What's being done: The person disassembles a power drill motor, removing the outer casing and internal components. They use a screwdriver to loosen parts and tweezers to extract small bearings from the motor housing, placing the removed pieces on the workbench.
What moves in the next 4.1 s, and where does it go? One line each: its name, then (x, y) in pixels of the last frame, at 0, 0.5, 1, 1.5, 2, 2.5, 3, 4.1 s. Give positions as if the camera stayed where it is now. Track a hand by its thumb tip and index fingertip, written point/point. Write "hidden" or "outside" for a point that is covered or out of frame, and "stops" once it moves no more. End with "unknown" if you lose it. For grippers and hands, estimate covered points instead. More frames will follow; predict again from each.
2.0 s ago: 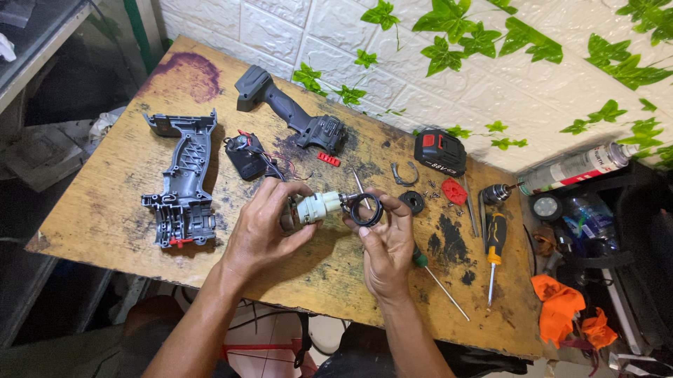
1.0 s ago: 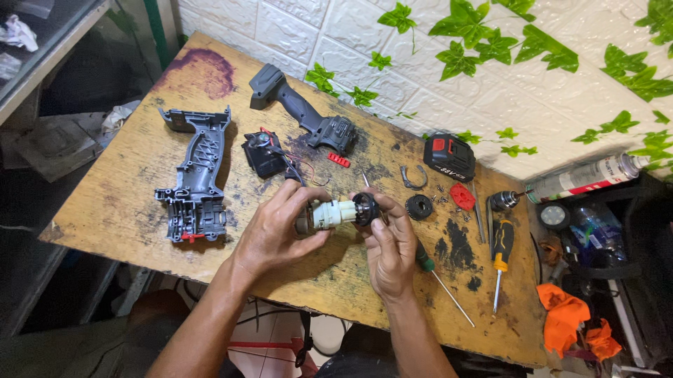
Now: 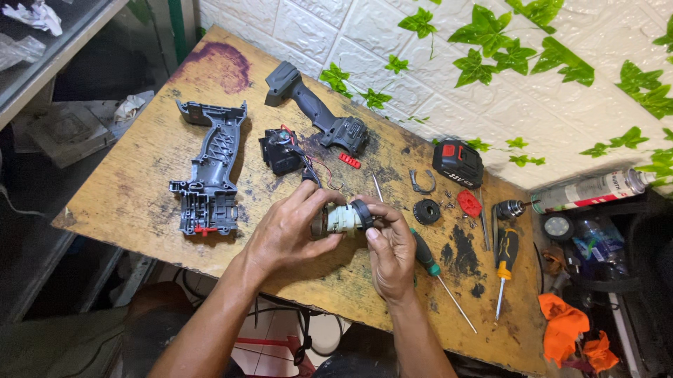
left hand: (336, 239)/(345, 201) (334, 239)/(344, 200) (333, 242)/(342, 205) (331, 242)/(344, 204) (332, 242)/(343, 210) (335, 246)/(334, 212) (335, 248)/(334, 214) (333, 249)/(347, 211)
right hand: (372, 228)/(368, 207) (368, 228)/(369, 204) (359, 233)/(364, 202) (357, 233)/(360, 204) (353, 237)/(360, 210) (353, 241)/(363, 214) stops

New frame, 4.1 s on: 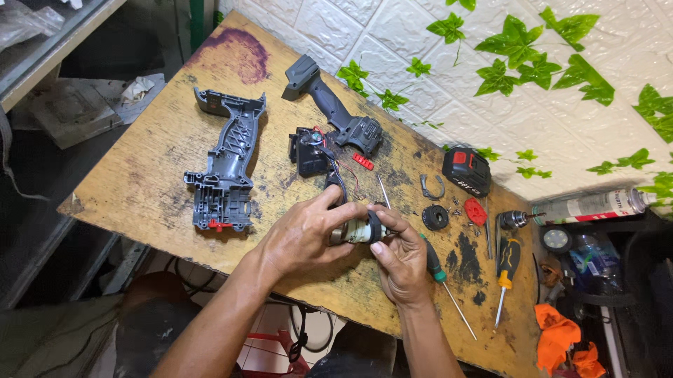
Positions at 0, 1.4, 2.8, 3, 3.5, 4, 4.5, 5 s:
left hand: (348, 250)/(366, 212) (350, 247)/(353, 212) (351, 249)/(358, 208) (352, 249)/(360, 209) (354, 249)/(355, 218) (357, 251)/(353, 219) (353, 246)/(354, 214) (352, 246)/(357, 212)

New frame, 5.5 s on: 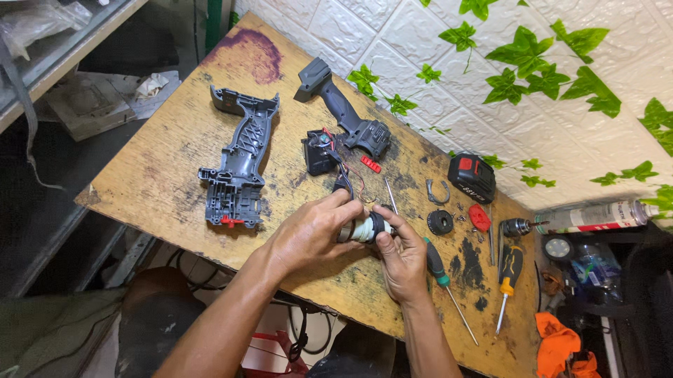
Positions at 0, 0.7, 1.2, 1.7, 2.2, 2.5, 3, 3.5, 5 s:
black plastic clutch ring: (377, 226) (377, 228) (378, 225) (379, 222) (381, 224) (380, 225) (362, 217) (312, 206) (393, 226)
pale green gearbox housing: (364, 229) (362, 228) (364, 228) (365, 224) (366, 228) (366, 227) (354, 221) (284, 210) (378, 227)
drill motor with wired switch: (345, 231) (345, 229) (346, 232) (347, 228) (348, 229) (348, 228) (333, 224) (263, 219) (359, 227)
metal spindle shaft: hidden (395, 231) (395, 227) (396, 223) (396, 226) (396, 229) hidden hidden (411, 230)
left hand: (358, 249)/(363, 218) (361, 247)/(360, 216) (359, 248)/(364, 216) (360, 246)/(364, 213) (363, 248)/(362, 217) (364, 250)/(362, 217) (347, 247)/(356, 214) (294, 236)/(285, 199) (386, 249)/(381, 216)
right hand: (382, 232)/(379, 207) (370, 238)/(378, 210) (378, 235)/(379, 208) (401, 226)/(389, 200) (379, 235)/(384, 209) (377, 237)/(383, 210) (360, 226)/(361, 202) (311, 221)/(309, 191) (395, 241)/(393, 211)

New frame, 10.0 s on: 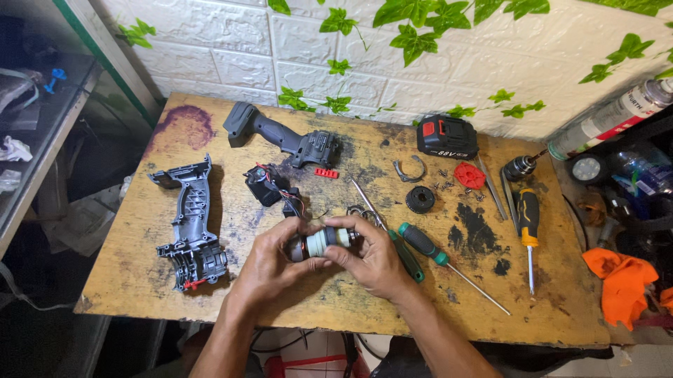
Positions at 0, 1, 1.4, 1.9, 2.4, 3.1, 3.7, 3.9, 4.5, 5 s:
black plastic clutch ring: (330, 237) (371, 207) (375, 207) stops
pale green gearbox housing: (317, 243) (314, 228) (316, 231) (315, 231) (317, 237) (318, 238) (322, 234) (320, 235) (319, 237) (328, 242)
drill motor with wired switch: (297, 249) (287, 237) (290, 237) (291, 236) (297, 239) (299, 240) (304, 235) (303, 230) (306, 228) (310, 229)
metal spindle shaft: (353, 236) (346, 219) hidden hidden hidden hidden hidden hidden hidden hidden
left hand: (327, 264)/(316, 237) (323, 251)/(306, 219) (329, 260)/(313, 223) (318, 254)/(306, 221) (319, 251)/(308, 222) (318, 256)/(308, 226) (323, 257)/(313, 215) (316, 225)/(306, 197) (304, 205)/(306, 221) (317, 228)/(311, 221)
right hand: (328, 249)/(327, 223) (371, 215)/(375, 189) (328, 245)/(324, 206) (325, 244)/(313, 212) (309, 250)/(309, 214) (311, 253)/(313, 218) (312, 252)/(313, 210) (310, 251)/(315, 219) (310, 251)/(316, 219) (315, 257)/(318, 220)

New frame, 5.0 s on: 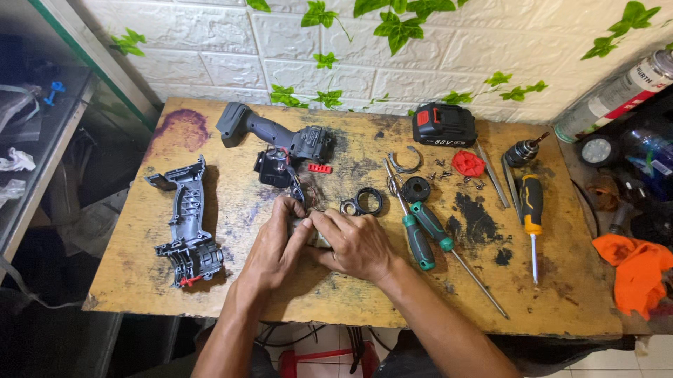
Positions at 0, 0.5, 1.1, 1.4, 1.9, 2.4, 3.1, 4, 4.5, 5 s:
pale green gearbox housing: (319, 236) (322, 228) (327, 223) (327, 223) (323, 230) (308, 220) (303, 232) (303, 228) (305, 233) (307, 235)
drill motor with wired switch: (298, 225) (283, 216) (282, 213) (276, 214) (269, 209) stops
metal spindle shaft: hidden hidden hidden hidden hidden (342, 217) (331, 221) (334, 213) (358, 194) (345, 195)
left hand: (306, 223)/(301, 217) (291, 210)/(284, 199) (305, 229)/(298, 206) (292, 218)/(286, 196) (343, 249)/(327, 201) (313, 231)/(307, 202) (328, 244)/(318, 214) (328, 243)/(316, 217) (325, 248)/(315, 221) (328, 249)/(319, 222)
right hand: (307, 252)/(308, 215) (306, 242)/(316, 212) (316, 232)/(324, 209) (315, 232)/(324, 207) (324, 240)/(319, 213) (319, 240)/(335, 194) (336, 225)/(330, 215) (345, 211)/(337, 203) (363, 202)/(363, 193) (353, 209)/(347, 207)

